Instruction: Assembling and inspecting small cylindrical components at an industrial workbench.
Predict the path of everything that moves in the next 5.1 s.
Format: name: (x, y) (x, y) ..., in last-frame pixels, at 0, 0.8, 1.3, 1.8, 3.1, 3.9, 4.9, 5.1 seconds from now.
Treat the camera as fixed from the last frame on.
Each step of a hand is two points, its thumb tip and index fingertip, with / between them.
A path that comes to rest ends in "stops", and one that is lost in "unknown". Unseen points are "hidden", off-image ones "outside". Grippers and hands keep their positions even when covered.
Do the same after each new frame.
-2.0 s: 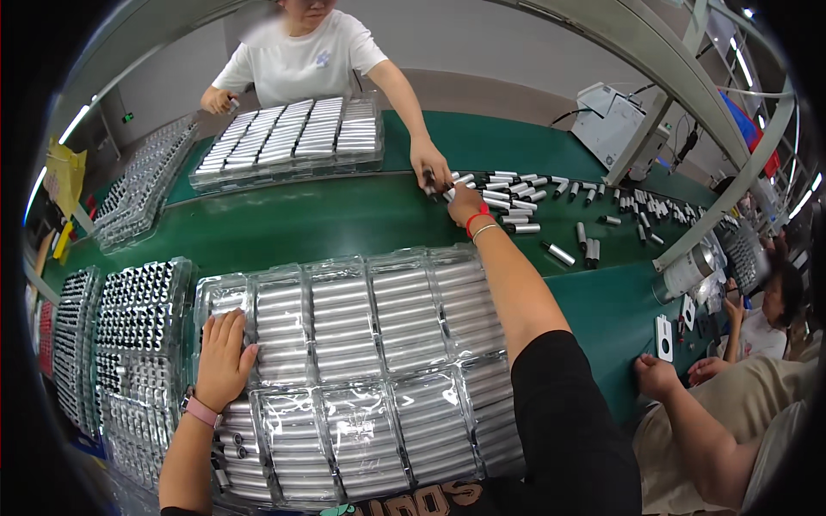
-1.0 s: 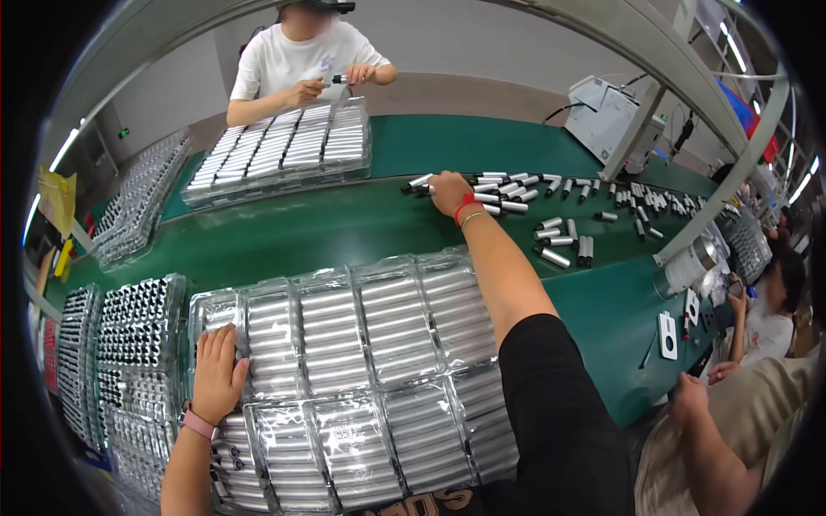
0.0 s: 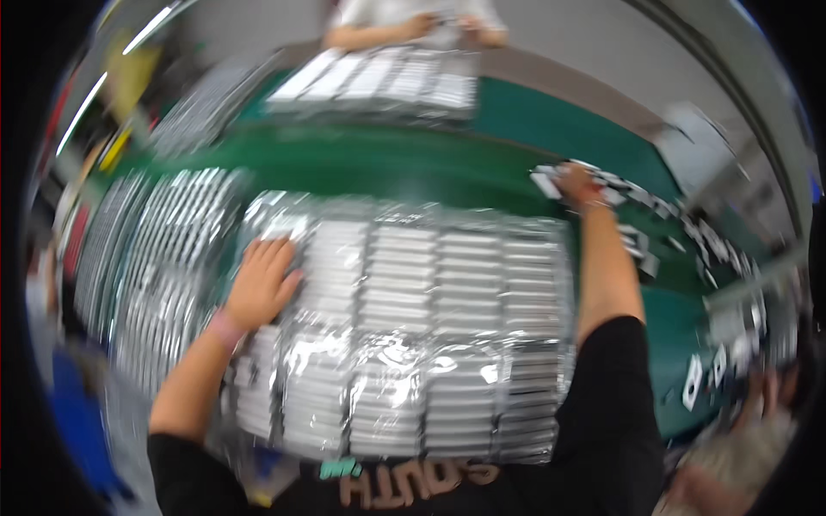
silver tube with black tip: hidden hidden (508, 336) (448, 423) (422, 474) (363, 331) hidden hidden
silver tube with black tip: hidden hidden (540, 331) (481, 451) (427, 495) (520, 449) (451, 409) (446, 414)
silver tube with black tip: hidden hidden (553, 365) (504, 466) (451, 511) (548, 474) (488, 433) (483, 438)
short silver cap: hidden hidden (211, 378) (326, 431) (399, 473) (326, 323) hidden hidden
left hand: (298, 274)/(296, 243) (219, 397)/(231, 388) (220, 395)/(222, 376) (323, 444)/(340, 426) (402, 476)/(405, 482) (319, 333)/(331, 320) (247, 382)/(250, 365) (246, 384)/(247, 365)
right hand: (534, 191)/(542, 184) (582, 199)/(557, 202) (524, 362)/(510, 349) (471, 439)/(474, 429) (451, 476)/(439, 472) (497, 459)/(502, 431) (470, 422)/(440, 405) (448, 433)/(438, 404)

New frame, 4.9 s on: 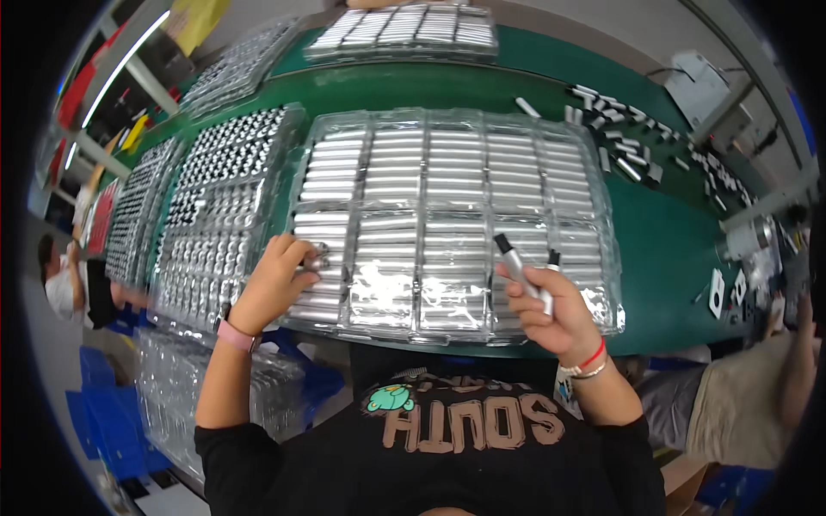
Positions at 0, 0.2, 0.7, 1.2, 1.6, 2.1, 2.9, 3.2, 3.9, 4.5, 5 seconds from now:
silver tube with black tip: (514, 263) (510, 267) (515, 290) (505, 324) (505, 320) (417, 152) hidden hidden hidden hidden hidden
silver tube with black tip: (549, 284) (545, 288) (562, 315) (545, 370) (542, 333) (587, 269) (537, 274) (520, 281) (549, 372) (515, 314) hidden
short silver cap: (311, 263) (313, 257) (445, 289) (481, 327) (478, 320) (386, 147) hidden hidden hidden hidden hidden
short silver cap: (318, 248) (318, 248) (318, 248) (318, 248) (318, 248) (318, 248) (311, 234) (323, 236) (412, 293) (407, 309) (389, 294)
left hand: (312, 278)/(318, 256) (314, 274)/(318, 251) (440, 302)/(453, 281) (477, 329)/(480, 339) (481, 325)/(489, 310) (385, 165)/(397, 149) (319, 248)/(324, 235) (327, 252)/(336, 231) (413, 305)/(422, 279) (406, 325)/(418, 300) (392, 309)/(396, 284)
right hand: (532, 272)/(503, 264) (515, 282)/(501, 262) (514, 308)/(518, 290) (528, 330)/(522, 321) (507, 336)/(510, 315) (544, 275)/(548, 244) (546, 268)/(516, 276) (536, 279)/(510, 287) (564, 367)/(528, 378) (531, 313)/(503, 321) outside

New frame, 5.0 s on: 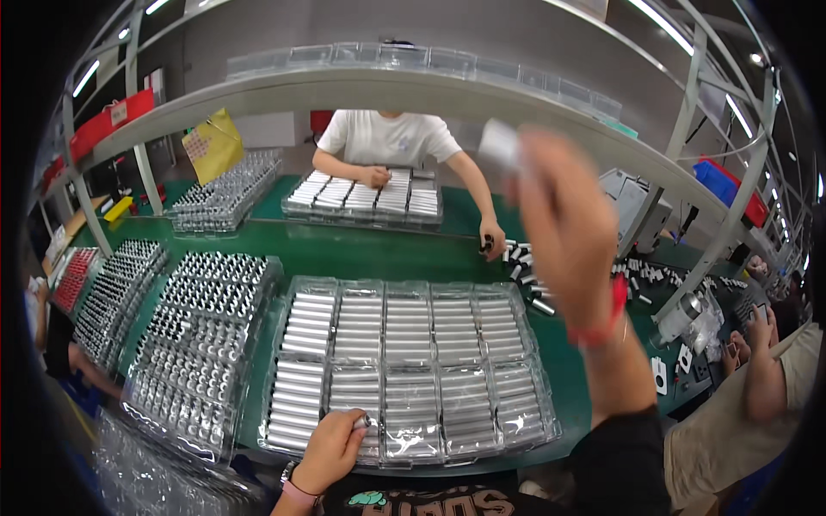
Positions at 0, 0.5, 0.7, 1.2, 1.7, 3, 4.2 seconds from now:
silver tube with black tip: hidden hidden hidden hidden hidden (487, 398) (438, 427)
silver tube with black tip: hidden hidden hidden hidden hidden (508, 406) (497, 435)
silver tube with black tip: hidden hidden hidden hidden hidden (523, 419) (518, 442)
short silver cap: (361, 422) (361, 422) (365, 424) (351, 433) (350, 430) (427, 417) (412, 424)
left hand: (362, 434)/(364, 416) (364, 437)/(366, 419) (361, 442)/(364, 423) (343, 442)/(339, 426) (340, 439)/(336, 424) (419, 426)/(429, 412) (405, 428)/(415, 417)
right hand: (522, 189)/(512, 160) (506, 161)/(511, 166) (532, 282)/(528, 275) (545, 282)/(544, 270) (514, 292)/(516, 294) (505, 419)/(500, 396) (494, 444)/(483, 423)

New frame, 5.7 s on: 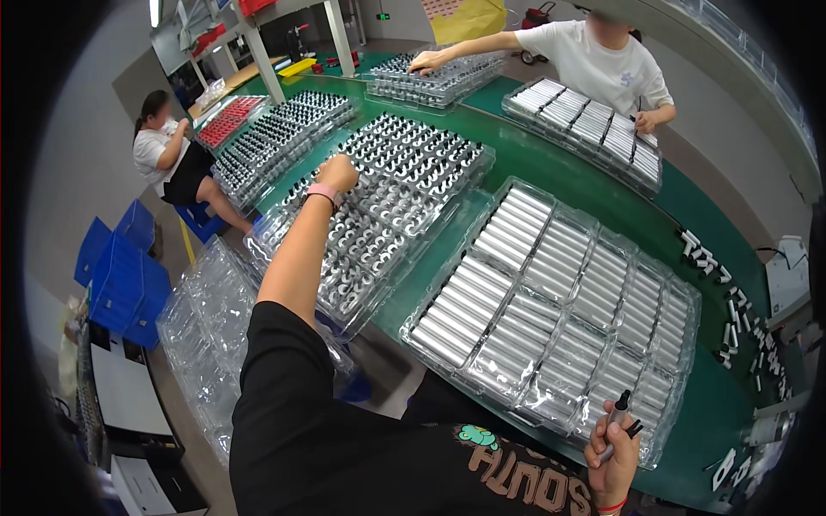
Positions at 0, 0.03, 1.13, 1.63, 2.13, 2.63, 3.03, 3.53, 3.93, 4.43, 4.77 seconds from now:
silver tube with black tip: (616, 415) (615, 416) (601, 432) (599, 404) (597, 397) (597, 408) (591, 413) (587, 417) (588, 431) (559, 443) (547, 430)
silver tube with black tip: (619, 441) (619, 442) (622, 438) (620, 420) (626, 423) (623, 428) (625, 424) (602, 458) (604, 461) (581, 458) (571, 443)
short silver cap: hidden hidden (458, 207) (488, 275) (550, 370) (553, 385) (552, 386) (553, 389) (557, 414) (543, 436) (531, 417)
short silver cap: hidden hidden (426, 247) (463, 309) (473, 324) stops
short silver cap: hidden hidden (437, 232) (472, 296) (477, 310) stops
short silver cap: hidden hidden (448, 220) (480, 286) (488, 303) stops
left hand: (352, 175)/(350, 177) (353, 174)/(351, 176) (446, 200)/(446, 205) (474, 275)/(475, 269) (542, 358)/(542, 357) (551, 371)/(544, 376) (548, 372)/(543, 376) (549, 373)/(546, 380) (556, 403)/(561, 411) (540, 446)/(549, 440) (518, 414)/(536, 404)
right hand: (612, 425)/(609, 403) (612, 425)/(609, 404) (606, 441)/(586, 424) (608, 413)/(586, 402) (593, 414)/(599, 394) (603, 419)/(607, 405) (604, 420)/(591, 411) (585, 434)/(595, 424) (582, 444)/(591, 430) (560, 455)/(569, 441) (549, 449)/(552, 431)

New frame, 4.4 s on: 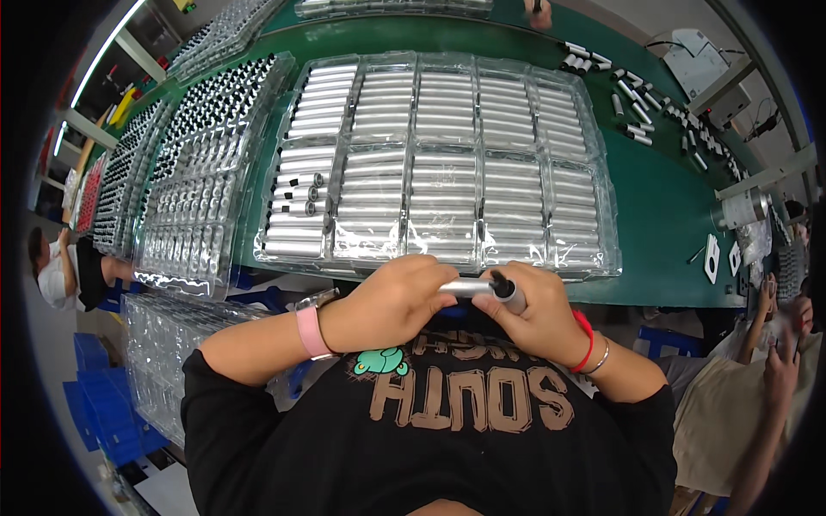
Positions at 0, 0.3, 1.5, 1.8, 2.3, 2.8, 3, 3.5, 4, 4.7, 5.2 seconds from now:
silver tube with black tip: (470, 286) (445, 277) hidden hidden hidden hidden hidden hidden hidden hidden hidden
silver tube with black tip: (508, 293) (487, 281) (503, 239) (511, 239) (506, 248) (500, 254) (501, 266) (486, 287) (437, 240) hidden hidden
short silver cap: (445, 286) (417, 272) hidden hidden hidden hidden hidden hidden hidden hidden hidden
short silver cap: (302, 208) (302, 208) (299, 211) (289, 206) (396, 221) (430, 245) (437, 254) (454, 281) (391, 224) hidden hidden
left hand: (447, 300)/(455, 288) (400, 276)/(413, 255) (297, 226)/(293, 207) (297, 226)/(291, 207) (396, 240)/(405, 204) (429, 263)/(441, 244) (437, 265)/(446, 253) (451, 298)/(461, 286) (389, 246)/(401, 227) (379, 260)/(377, 237) (388, 266)/(382, 244)
right hand: (481, 300)/(482, 279) (463, 298)/(458, 277) (512, 245)/(492, 240) (504, 256)/(508, 232) (506, 259)/(510, 234) (501, 271)/(495, 247) (500, 283)/(502, 253) (494, 298)/(485, 278) (491, 277)/(470, 270) (616, 96)/(605, 76) (566, 71)/(552, 63)

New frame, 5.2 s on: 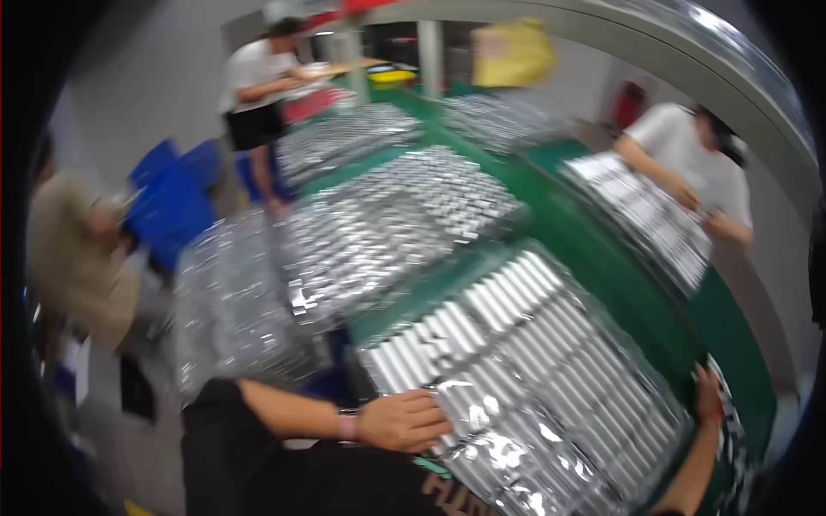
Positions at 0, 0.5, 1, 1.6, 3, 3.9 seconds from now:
silver tube with black tip: hidden hidden hidden hidden (503, 483) (483, 497)
silver tube with black tip: hidden hidden hidden hidden (521, 496) outside
silver tube with black tip: hidden hidden hidden hidden (516, 514) outside
short silver cap: hidden hidden hidden hidden (442, 345) (466, 456)
left hand: (436, 438)/(449, 423) (449, 434)/(462, 419) (350, 205)/(352, 204) (353, 188)/(352, 185) (430, 337)/(437, 337) (468, 440)/(476, 447)
right hand: (698, 386)/(695, 372) (708, 374)/(711, 356) outside/(678, 506) outside (494, 507)/(496, 486) outside/(495, 512)

